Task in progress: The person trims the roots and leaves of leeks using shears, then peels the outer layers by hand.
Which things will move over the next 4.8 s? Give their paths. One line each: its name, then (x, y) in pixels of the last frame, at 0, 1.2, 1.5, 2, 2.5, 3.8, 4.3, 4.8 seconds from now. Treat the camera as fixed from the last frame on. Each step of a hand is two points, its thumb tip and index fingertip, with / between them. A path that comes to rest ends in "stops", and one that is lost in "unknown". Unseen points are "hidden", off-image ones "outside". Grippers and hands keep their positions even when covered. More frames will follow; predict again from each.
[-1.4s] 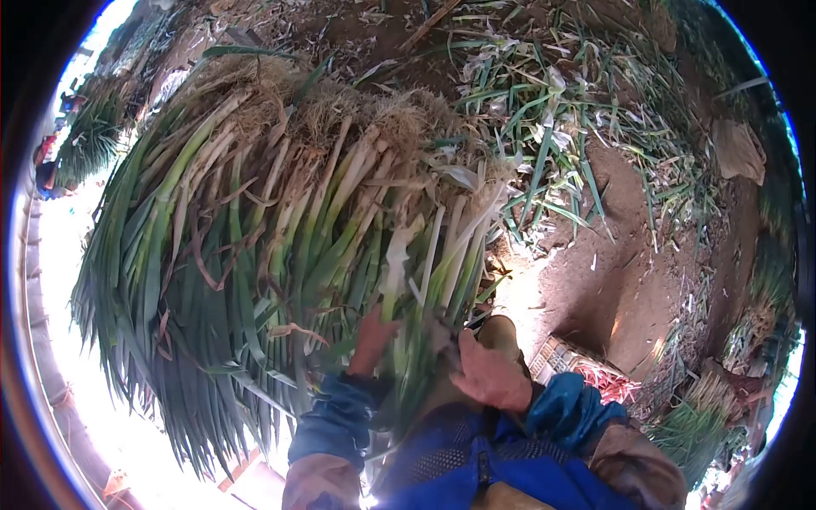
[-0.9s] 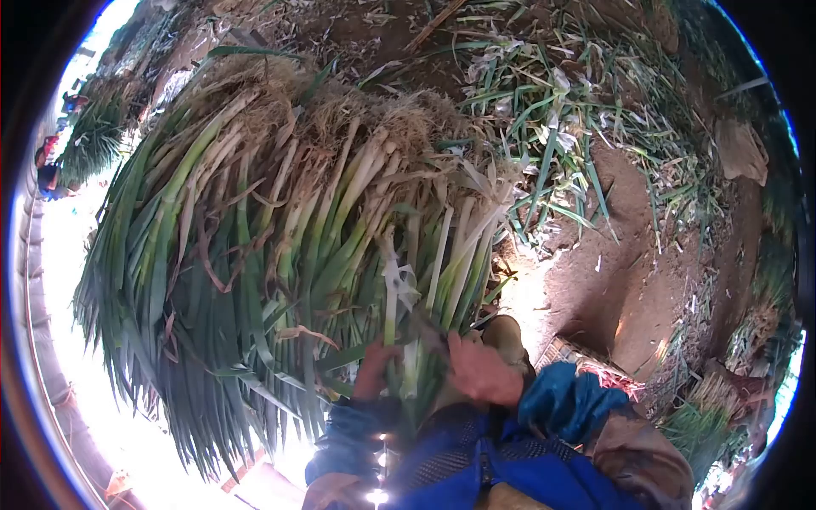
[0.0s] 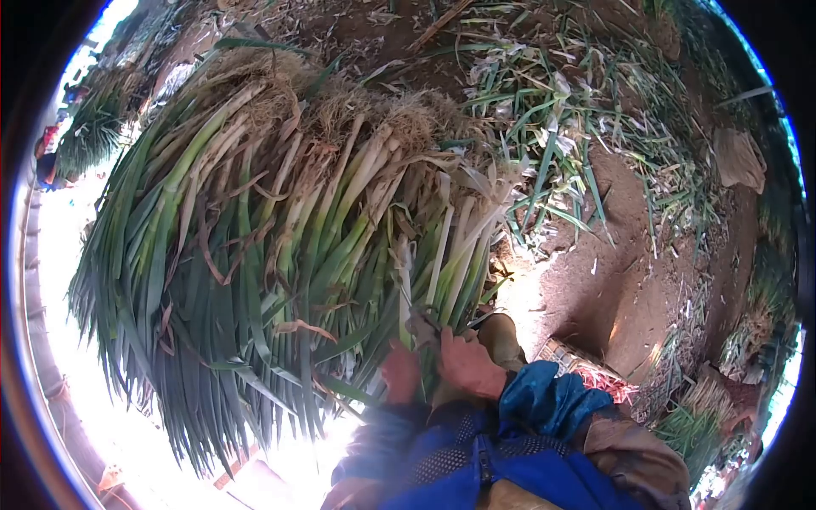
metal shears: (427, 330) (458, 289) (471, 272) (470, 269) (384, 309) (449, 293) (430, 350) (443, 351)
leek with loose white skin: (405, 303) (409, 238) (438, 277) (438, 277) (428, 268) hidden hidden hidden
slender leek: hidden hidden hidden hidden hidden (409, 230) (412, 282) (409, 283)
left hand: (414, 354)/(391, 342) (409, 299)/(392, 281) (427, 331)/(412, 311) (421, 329)/(408, 309) (341, 322)/(311, 311) (398, 281)/(391, 271) (384, 358)/(379, 358) (395, 355)/(386, 345)
right hand: (449, 352)/(452, 330) (468, 338)/(479, 310) (473, 311)/(488, 283) (475, 307)/(487, 282) (409, 351)/(415, 313) (463, 349)/(476, 310) (459, 389)/(463, 350) (468, 393)/(472, 354)

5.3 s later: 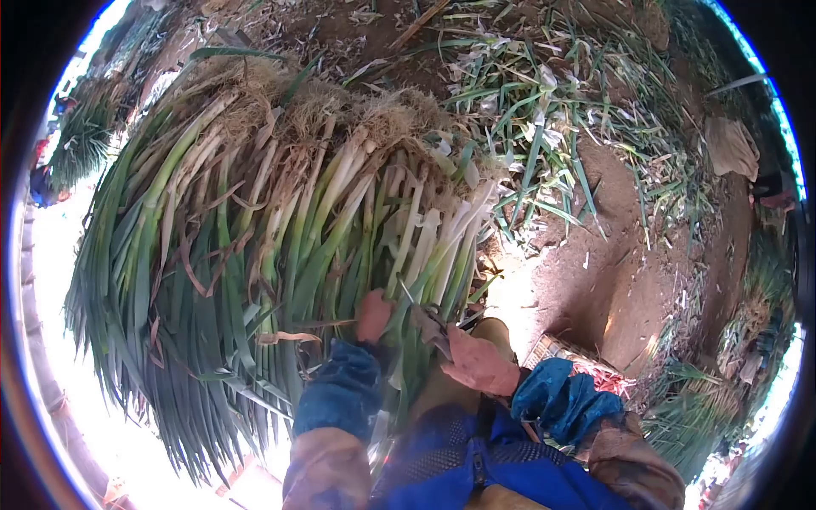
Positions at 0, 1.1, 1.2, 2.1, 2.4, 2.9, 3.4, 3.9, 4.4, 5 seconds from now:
metal shears: (426, 321) (413, 276) (414, 294) (404, 297) (431, 273) (359, 314) (405, 311) (392, 324) (389, 350) (376, 294)
slender leek: (400, 260) (390, 271) (388, 271) (411, 264) hidden hidden hidden hidden hidden hidden
leek with brown outer skin: hidden hidden hidden hidden hidden (301, 296) (332, 268) (342, 255) (343, 246) (340, 243)
left hand: (391, 298)/(385, 297) (382, 329)/(376, 315) (382, 331)/(377, 316) (398, 354)/(395, 340) (318, 334)/(308, 320) (314, 369)/(297, 354) (342, 310)/(331, 297) (355, 306)/(344, 302) (368, 303)/(348, 296) (365, 288)/(352, 281)
right hand: (447, 363)/(458, 324) (434, 321)/(443, 290) (437, 333)/(444, 304) (437, 335)/(436, 309) (439, 313)/(448, 275) (390, 366)/(393, 319) (428, 356)/(433, 313) (414, 366)/(421, 323) (414, 388)/(422, 345) (392, 338)/(404, 293)

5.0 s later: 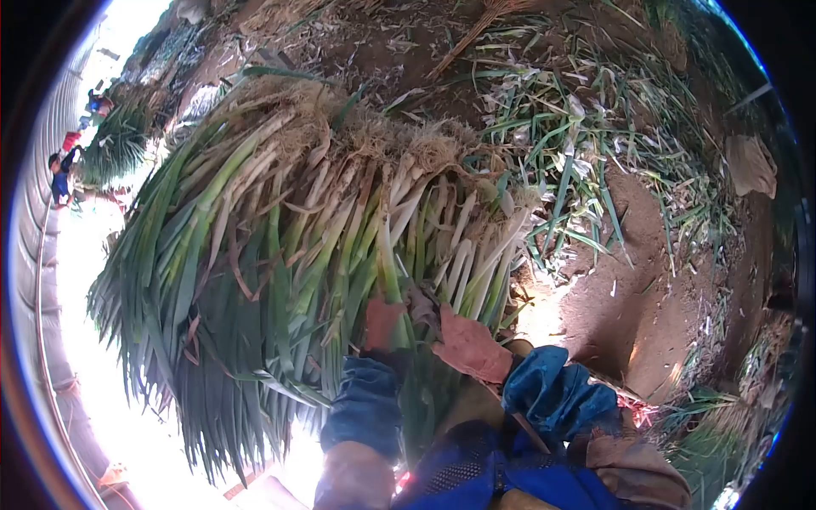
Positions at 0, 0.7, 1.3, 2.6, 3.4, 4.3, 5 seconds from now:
metal shears: (422, 307) (394, 305) (393, 282) (477, 297) (412, 324) (406, 327) (386, 259)
leek with brown outer skin: (386, 261) (375, 312) (373, 307) (454, 293) hidden hidden hidden
leek with a pale stalk: hidden hidden hidden hidden (373, 269) (373, 287) (366, 298)
left hand: (408, 304)/(395, 298) (403, 373)/(400, 362) (396, 369)/(396, 365) (422, 335)/(419, 329) (382, 321)/(366, 304) (385, 366)/(370, 358) (384, 372)/(373, 366)
right hand: (434, 348)/(447, 307) (418, 346)/(428, 307) (411, 319)/(422, 297) (494, 328)/(501, 309) (432, 370)/(441, 330) (434, 376)/(440, 331) (406, 293)/(410, 259)

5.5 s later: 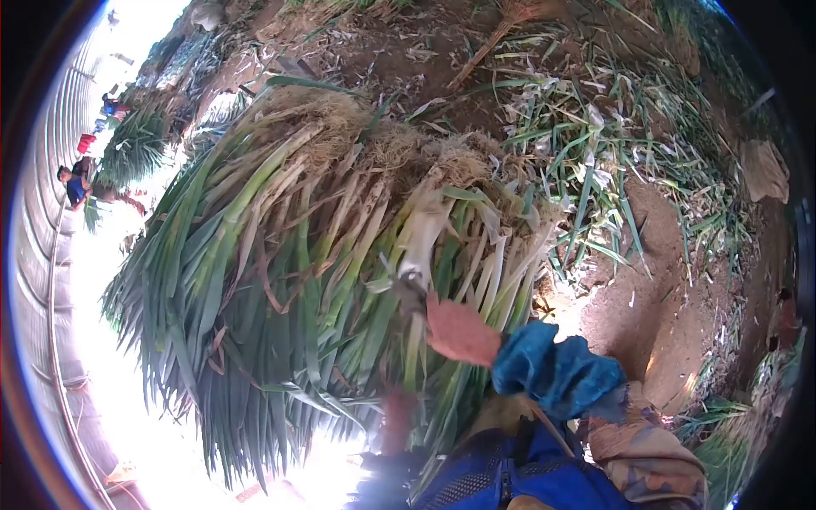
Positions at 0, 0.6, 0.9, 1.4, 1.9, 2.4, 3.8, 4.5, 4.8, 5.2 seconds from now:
metal shears: (408, 291) (466, 306) (455, 338) (487, 322) (452, 371) (438, 355) (484, 293) (453, 302) (458, 317) (466, 340)
leek with a pale stalk: (414, 331) (484, 292) (484, 292) hidden hidden hidden hidden hidden hidden hidden
leek with a bent green leaf: hidden (412, 267) (420, 291) (414, 272) (425, 281) (430, 283) (465, 317) (452, 345) (438, 297) (472, 310)
left hand: (415, 397)/(406, 387) (400, 304)/(387, 289) (400, 324)/(394, 313) (387, 290)/(383, 285) (397, 336)/(389, 323) (406, 337)/(401, 325) (450, 373)/(454, 378) (441, 375)/(445, 374) (454, 337)/(450, 333) (459, 385)/(450, 372)
right hand: (431, 337)/(436, 298) (480, 353)/(484, 315) (478, 387)/(486, 347) (496, 368)/(508, 331) (476, 416)/(482, 375) (461, 403)/(470, 364) (497, 338)/(504, 313) (474, 340)/(468, 327) (484, 353)/(487, 340) (486, 381)/(495, 359)

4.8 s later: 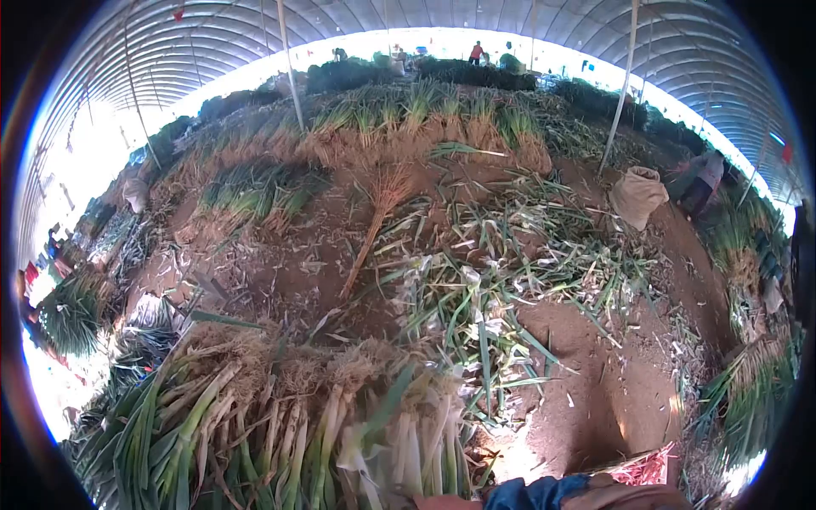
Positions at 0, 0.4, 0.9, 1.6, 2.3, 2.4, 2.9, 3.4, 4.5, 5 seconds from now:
metal shears: (391, 492) (402, 506) (344, 505) (358, 483) outside (387, 499) (382, 495) (432, 496) outside outside
leek with a bent green leaf: (366, 482) (402, 484) (387, 482) stops
thick green leek: hidden hidden hidden hidden hidden (327, 475) (338, 457) (367, 460) (373, 460) (367, 454)
left hand: (396, 507)/(393, 506) outside outside outside outside outside (338, 503)/(326, 496) (362, 481)/(365, 478) (373, 496)/(363, 493) (346, 475)/(345, 473)
right hand: (420, 509)/(420, 501) outside outside/(367, 501) (376, 508)/(377, 485) outside/(412, 508) outside/(412, 498) outside/(406, 496) outside/(451, 501) outside outside

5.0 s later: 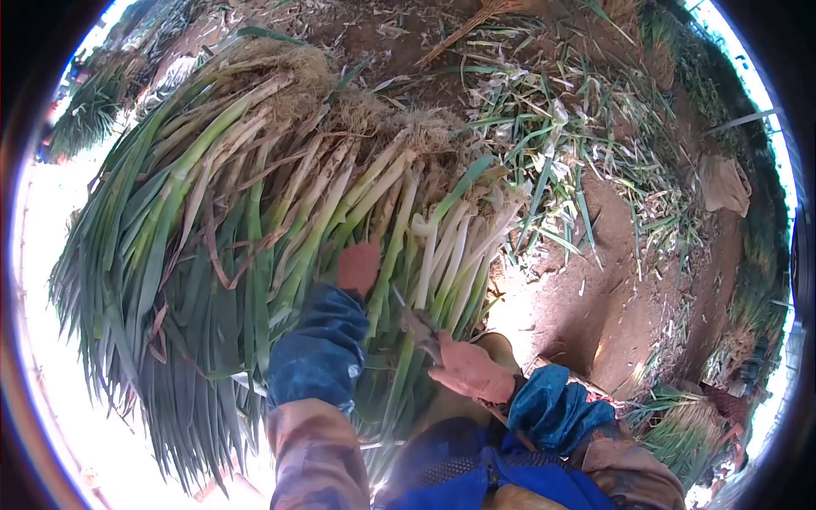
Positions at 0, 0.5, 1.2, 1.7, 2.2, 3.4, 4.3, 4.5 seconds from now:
metal shears: (418, 328) (430, 263) (444, 264) (439, 262) (440, 241) (477, 253) (578, 381) (580, 401)
thick green leek: (398, 236) (398, 236) (403, 281) (404, 290) (407, 293) (407, 285) (393, 270) (372, 273)
left hand: (372, 254)/(371, 250) (363, 94)/(361, 93) (411, 333)/(393, 321) (416, 346)/(399, 330) (420, 351)/(401, 331) (425, 325)/(418, 311) (389, 334)/(405, 320) (379, 328)/(385, 309)
right hand: (435, 369)/(447, 339) (444, 304)/(453, 281) (465, 306)/(470, 285) (459, 299)/(465, 284) (450, 281)/(458, 261) (474, 292)/(489, 269) (573, 388)/(580, 384) (575, 412)/(579, 410)

